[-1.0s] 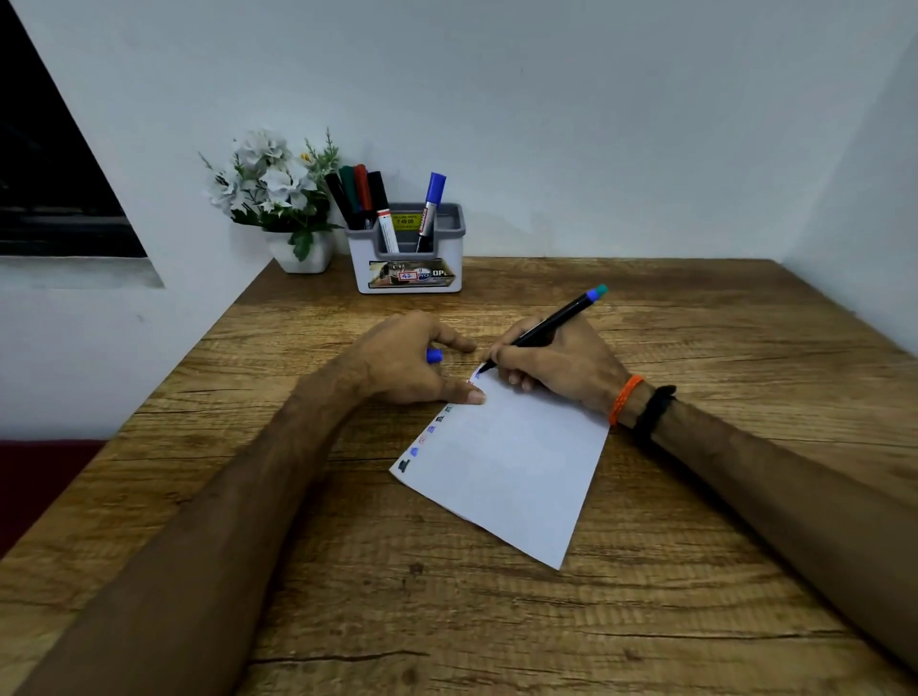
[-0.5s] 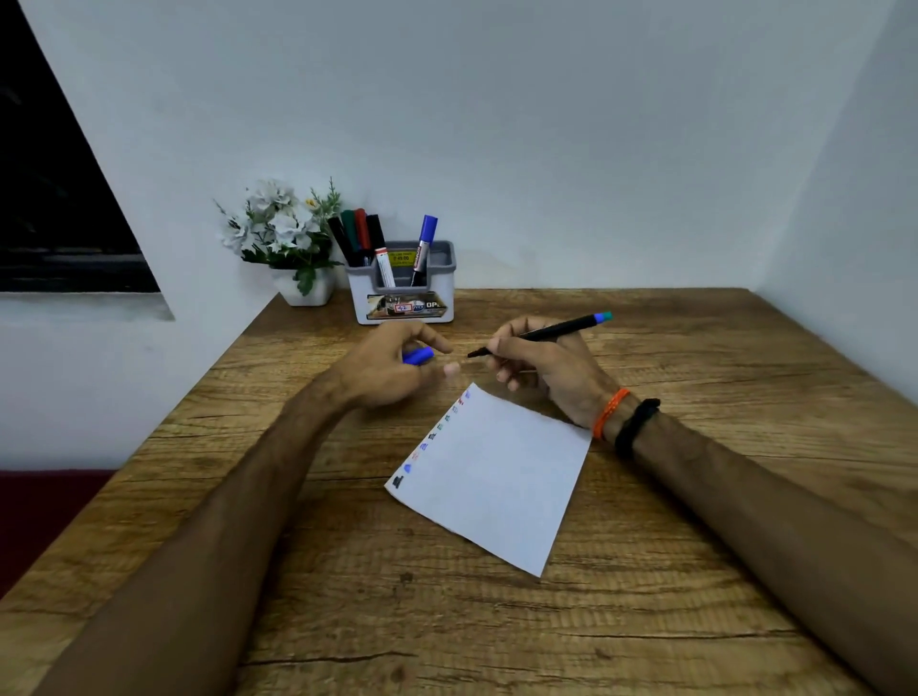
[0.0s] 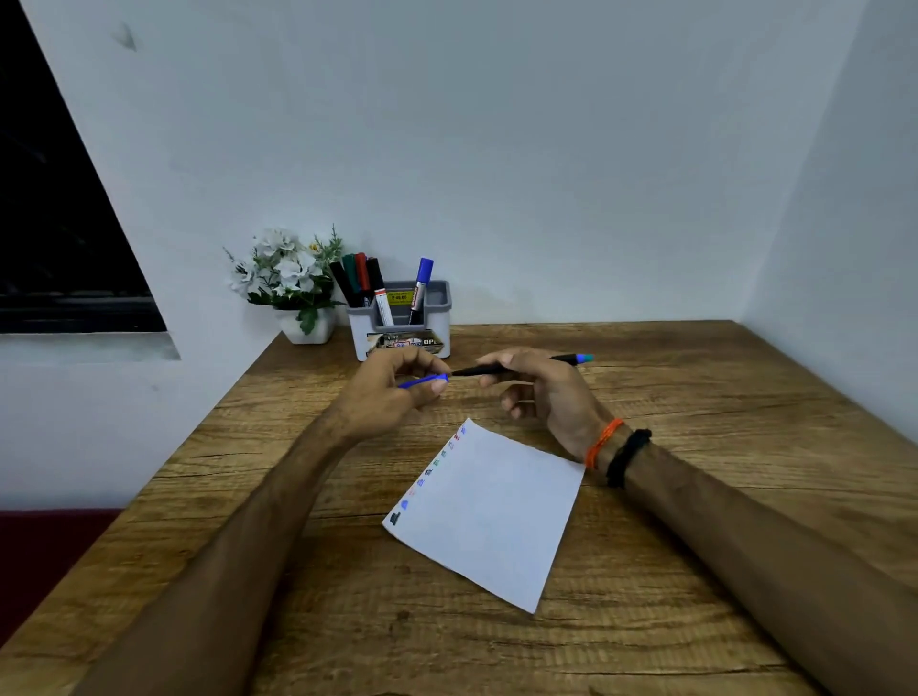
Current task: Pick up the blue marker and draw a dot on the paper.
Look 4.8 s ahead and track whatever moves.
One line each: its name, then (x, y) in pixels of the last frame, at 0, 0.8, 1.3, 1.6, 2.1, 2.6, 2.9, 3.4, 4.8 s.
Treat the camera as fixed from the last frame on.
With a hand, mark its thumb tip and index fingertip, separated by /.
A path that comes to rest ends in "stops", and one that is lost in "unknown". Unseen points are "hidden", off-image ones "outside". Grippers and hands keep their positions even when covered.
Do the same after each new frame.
black-barrelled blue marker: (514, 366) (467, 372) (468, 372) (443, 361) (441, 374) (391, 284) (361, 248) (359, 290) (363, 297)
blue marker cap: (425, 380) (413, 369) (418, 366) (404, 326) (432, 323) (392, 242) (365, 207) (353, 272) (358, 275)
white paper with colored marks: (491, 509) (491, 509) (491, 509) (491, 509) (491, 509) (491, 509) (491, 509) (491, 509) (460, 450)
left hand: (441, 386)/(446, 376) (437, 363)/(437, 366) (434, 361)/(437, 364) (426, 343)/(399, 314) (435, 351)/(403, 314) (396, 386)/(372, 370) (395, 384)/(370, 371) (397, 384)/(370, 370) (385, 388)/(370, 374)
right hand: (501, 354)/(478, 360) (488, 365)/(476, 369) (482, 366)/(474, 375) (460, 377)/(455, 348) (423, 360)/(418, 285) (384, 283)/(382, 210) (352, 246)/(361, 174) (356, 287)/(347, 254) (457, 428)/(469, 413)

